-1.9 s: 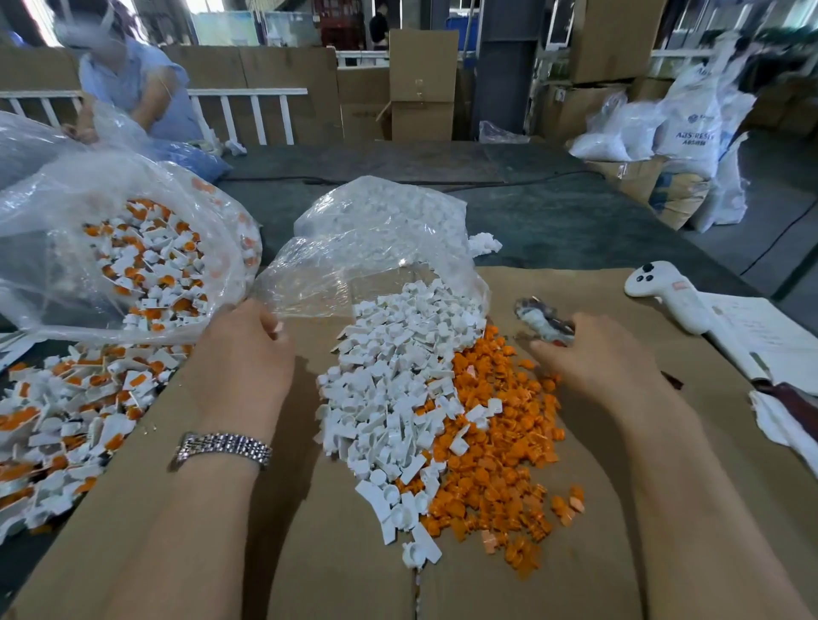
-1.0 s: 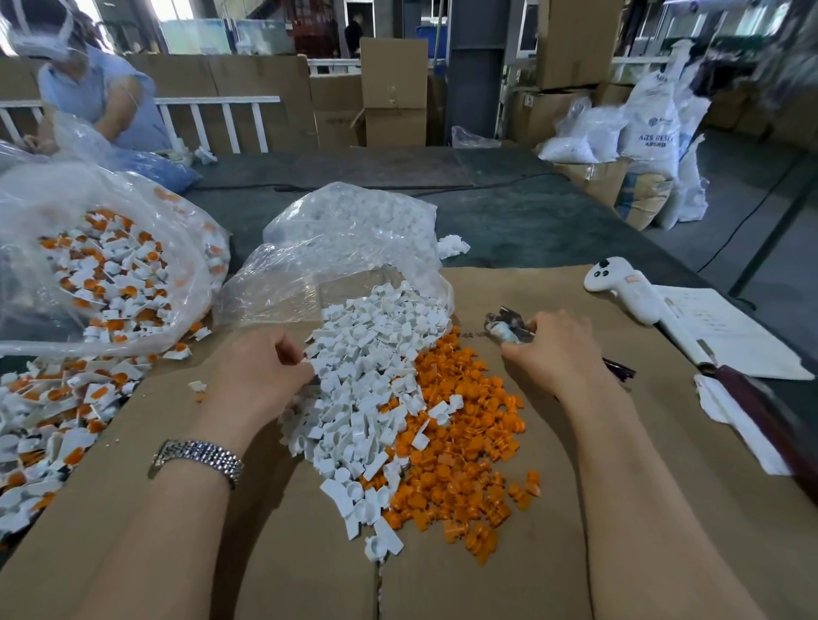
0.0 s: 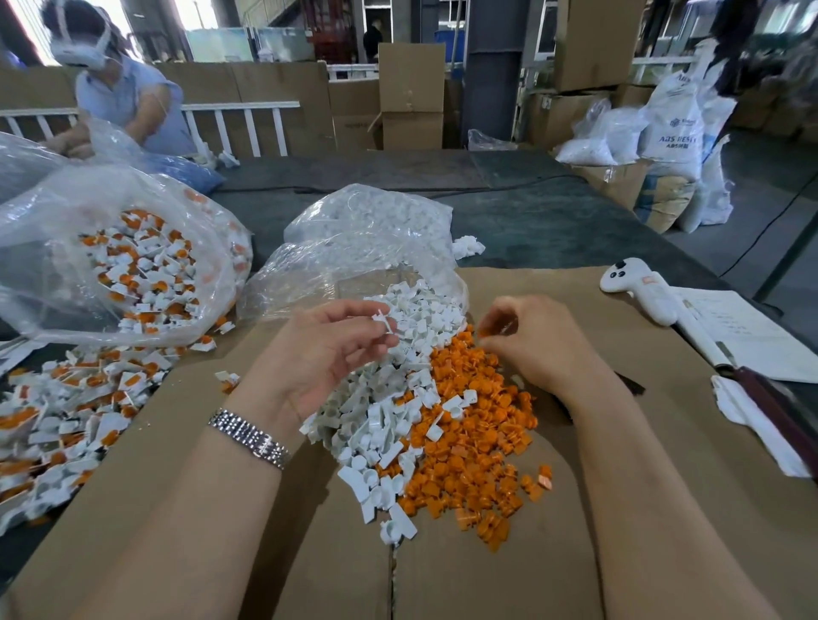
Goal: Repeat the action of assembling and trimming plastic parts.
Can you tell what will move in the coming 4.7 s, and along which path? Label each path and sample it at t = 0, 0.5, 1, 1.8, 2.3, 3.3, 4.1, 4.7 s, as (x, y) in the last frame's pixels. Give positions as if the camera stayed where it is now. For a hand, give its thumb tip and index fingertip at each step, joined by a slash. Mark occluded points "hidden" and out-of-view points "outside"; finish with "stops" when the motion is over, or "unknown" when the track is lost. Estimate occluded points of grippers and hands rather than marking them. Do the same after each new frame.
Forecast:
red and black handled cutting pliers: (626, 382) (626, 382) (626, 382) (626, 382) (626, 382) (532, 300) (406, 355) (406, 353)
small white plastic clip: (383, 321) (395, 329) (384, 347) (380, 347) (380, 345) (359, 332) (361, 331) (343, 319)
small orange plastic insert: (479, 340) (403, 320) (389, 337) (394, 344) (394, 347) (368, 329) (370, 329) (352, 316)
left hand: (385, 332)/(387, 314) (391, 347)/(405, 328) (386, 352)/(389, 333) (382, 357)/(388, 340) (384, 356)/(385, 346) (366, 334)/(365, 325) (368, 330)/(363, 330) (341, 317)/(348, 319)
right hand: (479, 340)/(475, 333) (412, 313)/(408, 312) (397, 336)/(399, 342) (393, 355)/(392, 335) (389, 358)/(393, 341) (524, 316)/(529, 338) (392, 370)/(423, 403) (408, 345)/(418, 397)

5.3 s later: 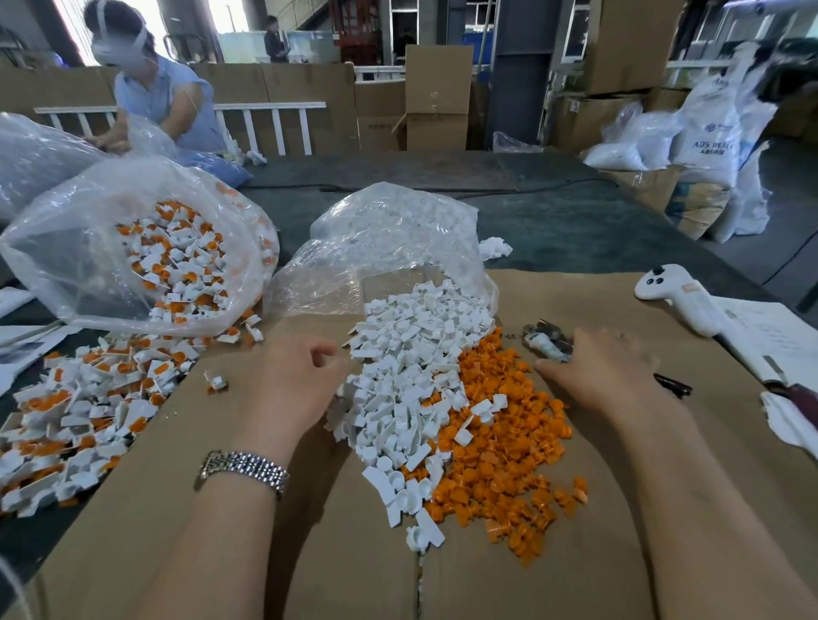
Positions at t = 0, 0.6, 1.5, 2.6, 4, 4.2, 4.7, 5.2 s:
red and black handled cutting pliers: (552, 345) (541, 330) (541, 330) (541, 330) (549, 354) (550, 354) (475, 341) (453, 353)
small white plastic clip: hidden (350, 338) (420, 345) (414, 343) (407, 345) (406, 344) (393, 322) (394, 325)
small orange plastic insert: hidden hidden (465, 311) (428, 338) (416, 339) (415, 337) (402, 319) (404, 323)
left hand: (338, 353)/(340, 350) (347, 332)/(351, 327) (414, 355)/(430, 332) (412, 350)/(423, 327) (414, 342)/(414, 340) (412, 342)/(414, 339) (399, 320)/(402, 319) (402, 328)/(399, 330)
right hand: (530, 360)/(571, 356) (500, 391)/(497, 374) (473, 315)/(466, 307) (429, 351)/(423, 325) (543, 379)/(573, 381) (539, 385)/(567, 376) (466, 362)/(466, 391) (425, 365)/(458, 402)

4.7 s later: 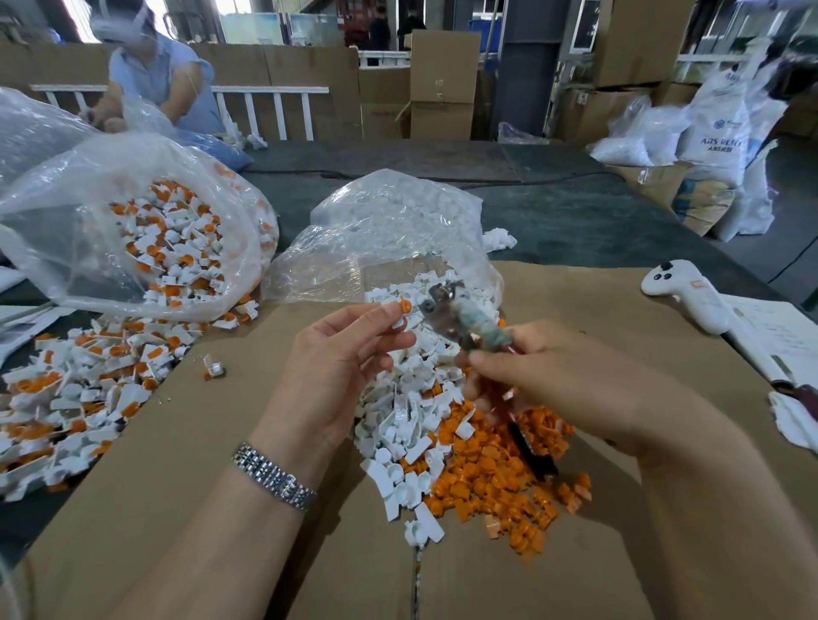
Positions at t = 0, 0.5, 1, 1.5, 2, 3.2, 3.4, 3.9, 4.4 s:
red and black handled cutting pliers: (481, 332) (457, 344) (458, 335) (564, 323) (545, 341) (613, 371) stops
small white plastic clip: (396, 311) (397, 314) (360, 304) hidden hidden hidden hidden hidden hidden
small orange plastic insert: (405, 307) (407, 311) (369, 299) hidden hidden hidden hidden hidden hidden
left hand: (402, 308)/(405, 307) (405, 316)/(402, 319) (357, 301)/(360, 304) (322, 364)/(341, 353) (325, 340)/(331, 333) (421, 353)/(432, 325) (422, 347)/(430, 321) (420, 342)/(428, 318) (417, 329)/(421, 324)
right hand: (471, 354)/(469, 383) (428, 356)/(461, 395) (428, 338)/(458, 391) (539, 328)/(576, 350) (523, 351)/(565, 355) (440, 328)/(446, 318) (437, 328)/(446, 319) (437, 341)/(430, 315) (434, 337)/(436, 315)

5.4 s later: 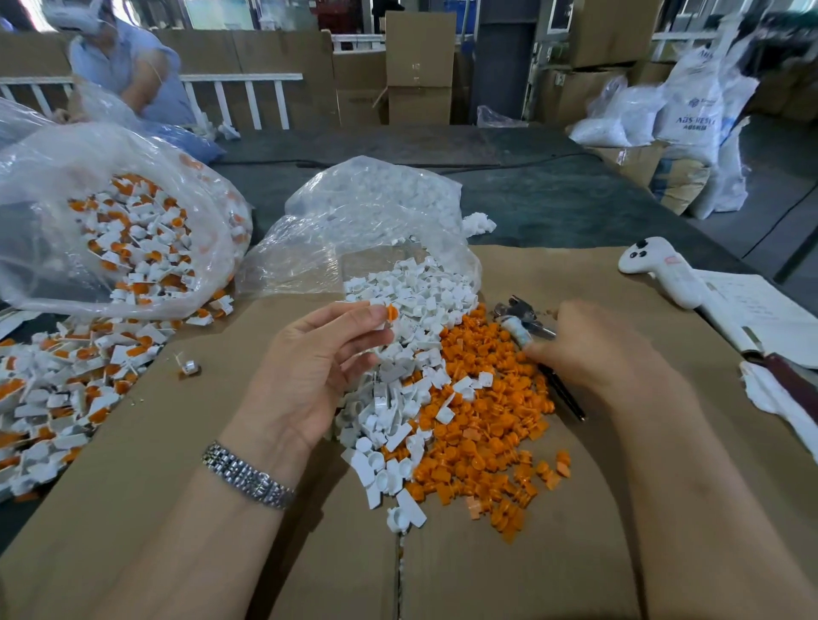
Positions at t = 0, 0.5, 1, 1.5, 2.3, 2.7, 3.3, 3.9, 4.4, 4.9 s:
red and black handled cutting pliers: (529, 330) (537, 291) (417, 329) (403, 332) (534, 317) (591, 352) stops
small white plastic clip: (382, 314) (366, 303) (360, 296) (355, 300) (368, 313) (392, 333) (394, 346) (301, 344) (233, 343) (233, 343)
small orange plastic insert: (391, 312) (374, 300) (367, 293) (361, 297) (377, 310) (399, 333) hidden hidden (232, 333) (232, 333)
left hand: (387, 311)/(384, 305) (375, 302)/(370, 298) (370, 296)/(360, 294) (367, 302)/(362, 303) (367, 298)/(374, 303) (389, 313)/(394, 319) (394, 329)/(396, 341) (256, 323)/(260, 305) (329, 367)/(345, 359) (338, 326)/(338, 326)
right hand: (517, 346)/(559, 347) (528, 310)/(539, 325) (420, 350)/(418, 391) (383, 340)/(425, 381) (518, 332)/(548, 348) (420, 335)/(409, 313) (403, 339)/(395, 335) (470, 336)/(467, 334) (465, 319)/(456, 313) (450, 316)/(446, 317)

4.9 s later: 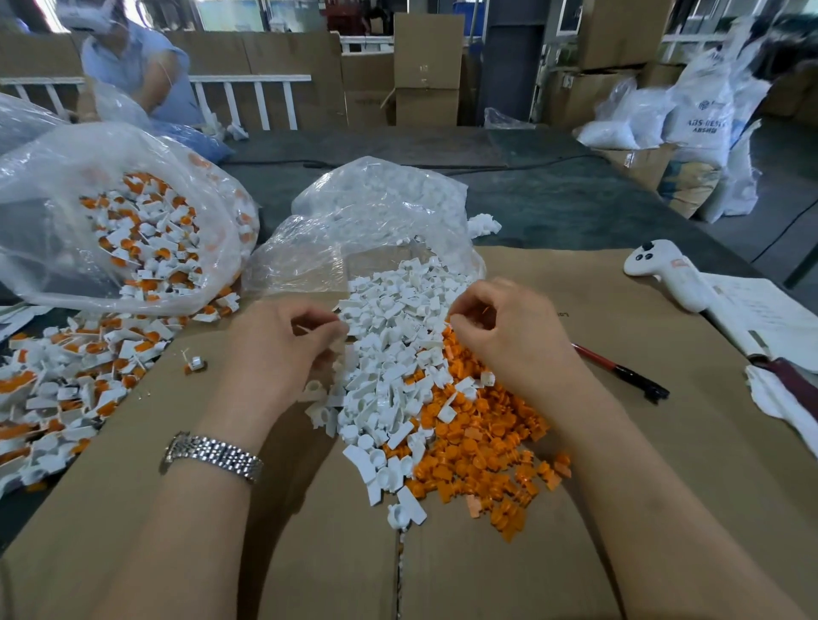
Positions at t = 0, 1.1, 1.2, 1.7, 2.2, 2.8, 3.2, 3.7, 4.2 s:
red and black handled cutting pliers: (591, 354) (591, 354) (591, 354) (591, 354) (591, 354) (591, 354) (591, 354) (538, 295) (430, 332)
small white plastic clip: (340, 327) (402, 312) (403, 313) (394, 305) (401, 313) (403, 317) (389, 326) (378, 312) (381, 303)
small orange plastic insert: (450, 320) (415, 314) (415, 315) (410, 303) (415, 311) (417, 322) (399, 323) (386, 308) (391, 302)
left hand: (341, 323)/(342, 323) (420, 336)/(404, 297) (419, 335)/(410, 292) (402, 323)/(397, 287) (406, 325)/(408, 300) (411, 329)/(409, 323) (394, 331)/(393, 319) (383, 311)/(381, 306) (385, 303)/(382, 302)
right hand: (453, 315)/(449, 316) (416, 319)/(423, 319) (418, 317)/(425, 321) (414, 316)/(418, 301) (416, 325)/(413, 298) (413, 328)/(415, 307) (505, 312)/(551, 316) (525, 310)/(533, 334) (415, 345)/(445, 380)

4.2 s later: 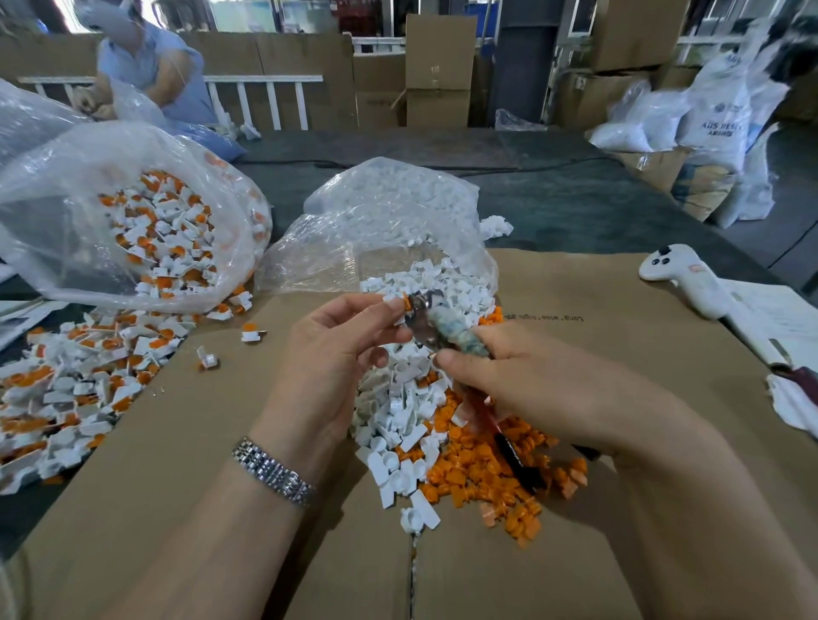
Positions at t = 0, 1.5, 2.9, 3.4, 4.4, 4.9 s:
red and black handled cutting pliers: (460, 336) (514, 289) (575, 424) stops
small white plastic clip: (397, 304) (391, 310) (396, 343) (355, 345) (279, 347) (279, 347)
small orange plastic insert: (408, 303) (401, 306) (404, 342) hidden hidden (279, 353)
left hand: (402, 304)/(398, 303) (385, 300)/(393, 303) (391, 325)/(396, 327) (333, 335)/(343, 332) (373, 355)/(368, 350) (392, 325)/(400, 301)
right hand: (433, 348)/(463, 384) (488, 281)/(498, 332) (455, 326)/(447, 313) (450, 370)/(460, 368) (479, 323)/(474, 316) (467, 313)/(459, 302)

